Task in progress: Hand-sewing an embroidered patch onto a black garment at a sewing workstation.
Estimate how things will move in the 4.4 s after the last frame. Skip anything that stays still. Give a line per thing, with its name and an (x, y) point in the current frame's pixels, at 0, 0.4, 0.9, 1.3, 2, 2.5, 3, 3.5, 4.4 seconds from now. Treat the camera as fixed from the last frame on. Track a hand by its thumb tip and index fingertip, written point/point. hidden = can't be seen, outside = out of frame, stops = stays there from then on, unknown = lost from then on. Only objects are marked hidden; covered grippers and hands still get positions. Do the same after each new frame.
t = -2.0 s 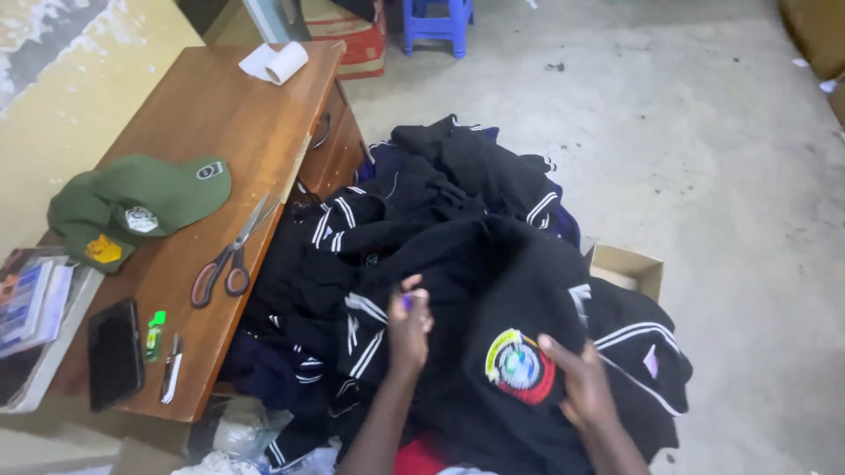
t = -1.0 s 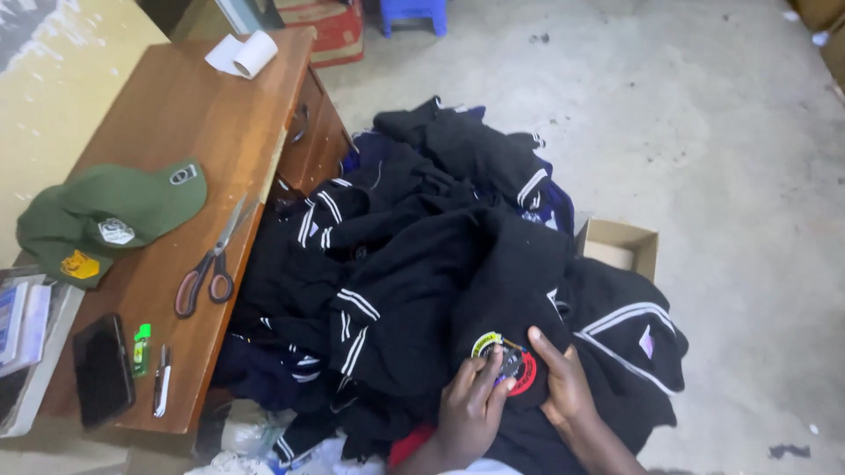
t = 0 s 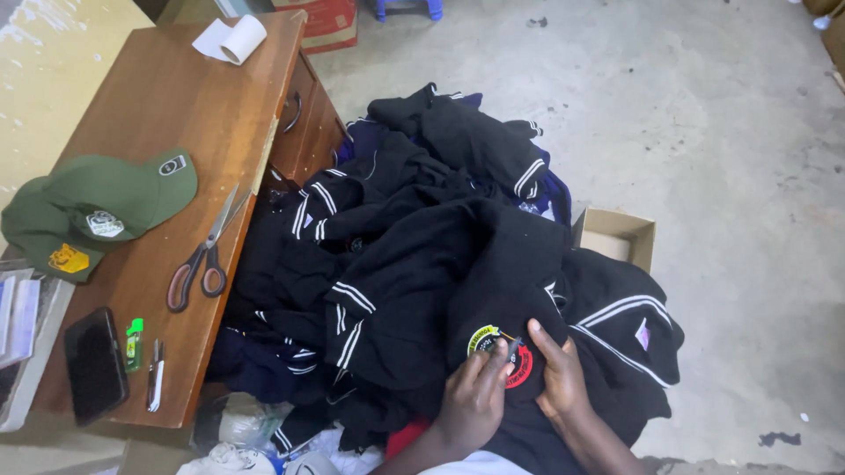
purple-handled thread snips: (506, 358) (488, 360) (497, 353) (498, 350) (502, 370) (481, 332) (477, 330) (483, 328) (488, 327)
left hand: (508, 370)/(504, 342) (494, 365)/(485, 340) (499, 361)/(490, 338) (498, 361)/(492, 339) (502, 370)/(499, 346) (482, 343)/(506, 330) (486, 346)/(508, 330) (494, 349)/(511, 339) (500, 338)/(515, 328)
right hand: (529, 321)/(523, 317) (542, 317)/(523, 316) (541, 315)/(506, 328) (542, 315)/(507, 327) (535, 319)/(530, 316) (530, 324)/(521, 313) (529, 324)/(520, 316) (525, 326)/(518, 313) (532, 323)/(524, 308)

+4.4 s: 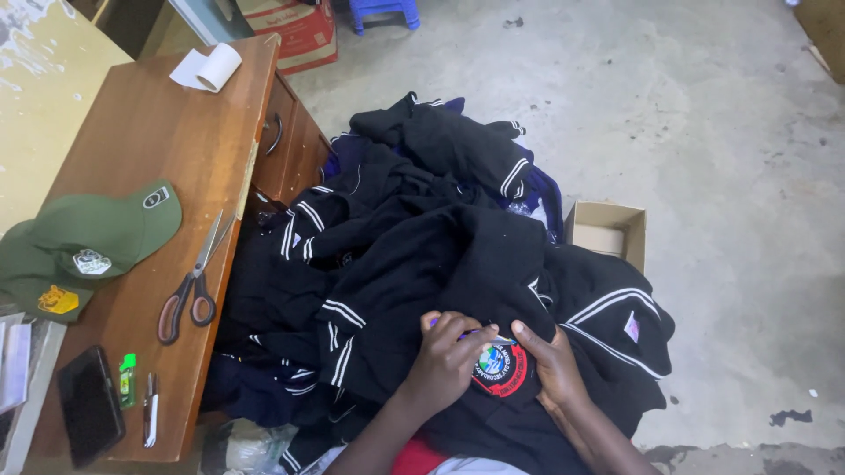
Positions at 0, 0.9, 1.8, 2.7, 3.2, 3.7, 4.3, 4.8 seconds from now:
purple-handled thread snips: (470, 332) (476, 326) (478, 328) (468, 386) (474, 385) (470, 393) (478, 384) (488, 373)
left hand: (483, 342)/(496, 331) (478, 344)/(502, 336) (493, 343)/(504, 337) (475, 389)/(473, 369) (480, 390)/(478, 369) (485, 392)/(479, 369) (482, 389)/(480, 369) (488, 382)/(485, 364)

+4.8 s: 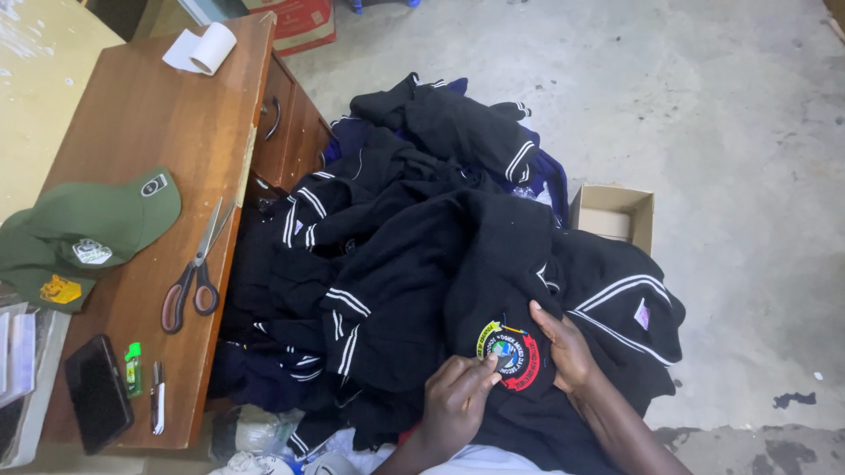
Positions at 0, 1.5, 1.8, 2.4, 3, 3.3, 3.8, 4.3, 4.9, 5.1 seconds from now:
purple-handled thread snips: (496, 365) (462, 370) (464, 368) (464, 370) (472, 357) (470, 354) (476, 352) (458, 333) (470, 330) (469, 326)
left hand: (496, 375)/(494, 356) (481, 365)/(475, 342) (480, 364)/(475, 342) (480, 366)/(477, 343) (480, 357)/(479, 341) (482, 354)/(477, 334) (484, 353)/(481, 337) (471, 342)/(484, 328) stops
right hand: (531, 304)/(509, 306) (525, 341)/(511, 341) (524, 342)/(510, 338) (524, 344)/(510, 341) (525, 344)/(509, 339) (527, 344)/(509, 340) (531, 345)/(511, 342) (524, 334)/(510, 319) stops

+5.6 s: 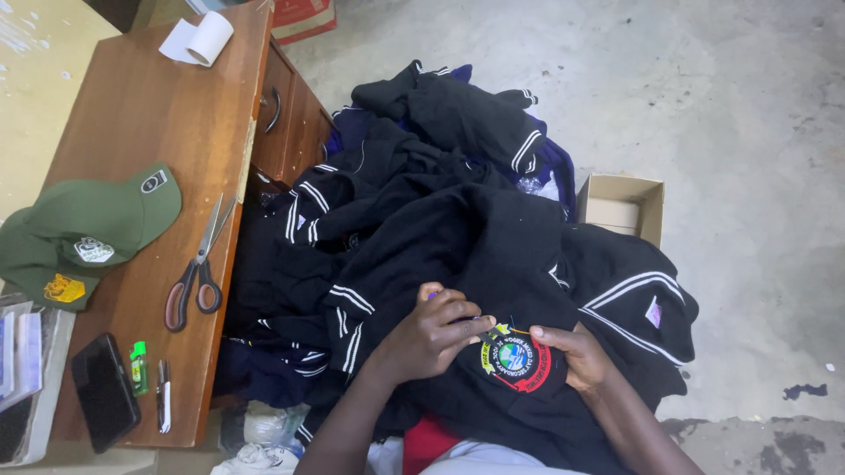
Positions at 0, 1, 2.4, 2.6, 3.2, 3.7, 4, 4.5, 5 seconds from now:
purple-handled thread snips: (474, 323) (481, 322) (491, 322) (490, 325) (489, 326) (488, 327) (488, 323) (479, 365) (461, 366)
left hand: (474, 333)/(493, 323) (484, 324)/(495, 317) (489, 331)/(502, 318) (489, 333)/(501, 317) (492, 334)/(500, 321) (488, 334)/(494, 325) (489, 334)/(494, 322) (481, 367)/(483, 345) (471, 375)/(478, 361)
right hand: (532, 331)/(517, 325) (527, 331)/(517, 333) (530, 325)/(518, 320) (529, 326)/(517, 320) (529, 331)/(519, 309) (530, 329)/(519, 308) (529, 328)/(520, 306) (546, 315)/(528, 306) (557, 309)/(531, 305)

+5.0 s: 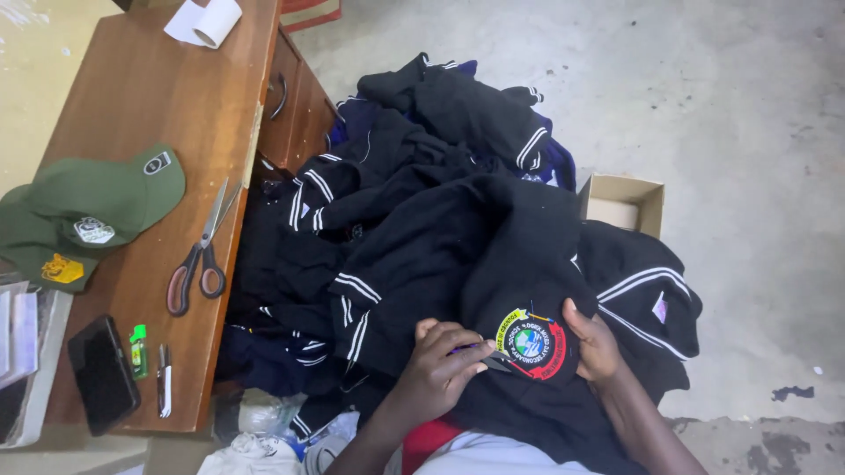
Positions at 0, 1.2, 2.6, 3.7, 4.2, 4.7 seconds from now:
purple-handled thread snips: (475, 354) (494, 348) (496, 364) (493, 362) (496, 360) (499, 358)
left hand: (485, 362)/(493, 348) (495, 351)/(501, 342) (499, 368)/(494, 348) (494, 367)/(494, 345) (497, 364)/(496, 343) (502, 364)/(502, 343)
right hand: (568, 301)/(541, 297) (567, 294)/(528, 306) (568, 297)/(540, 302) (568, 296)/(536, 298) (554, 318)/(529, 325) (557, 311)/(532, 318)

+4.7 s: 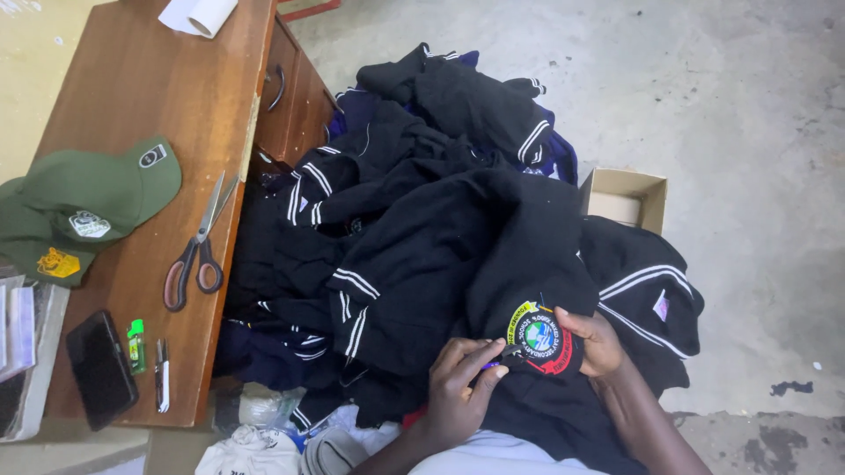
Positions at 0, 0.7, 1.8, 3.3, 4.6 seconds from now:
black sweater with round embroidered badge: (545, 288) (547, 289) (546, 288) (549, 291) (533, 305)
purple-handled thread snips: (499, 359) (504, 352) (505, 349) (488, 340) hidden
left hand: (502, 365)/(502, 343) (502, 354)/(502, 342) (498, 357)/(500, 338) (490, 344)/(487, 327) (513, 460)/(518, 461)
right hand: (558, 310)/(532, 316) (558, 310)/(534, 320) (555, 316)/(534, 320) (563, 313)/(538, 319) (568, 297)/(530, 298)

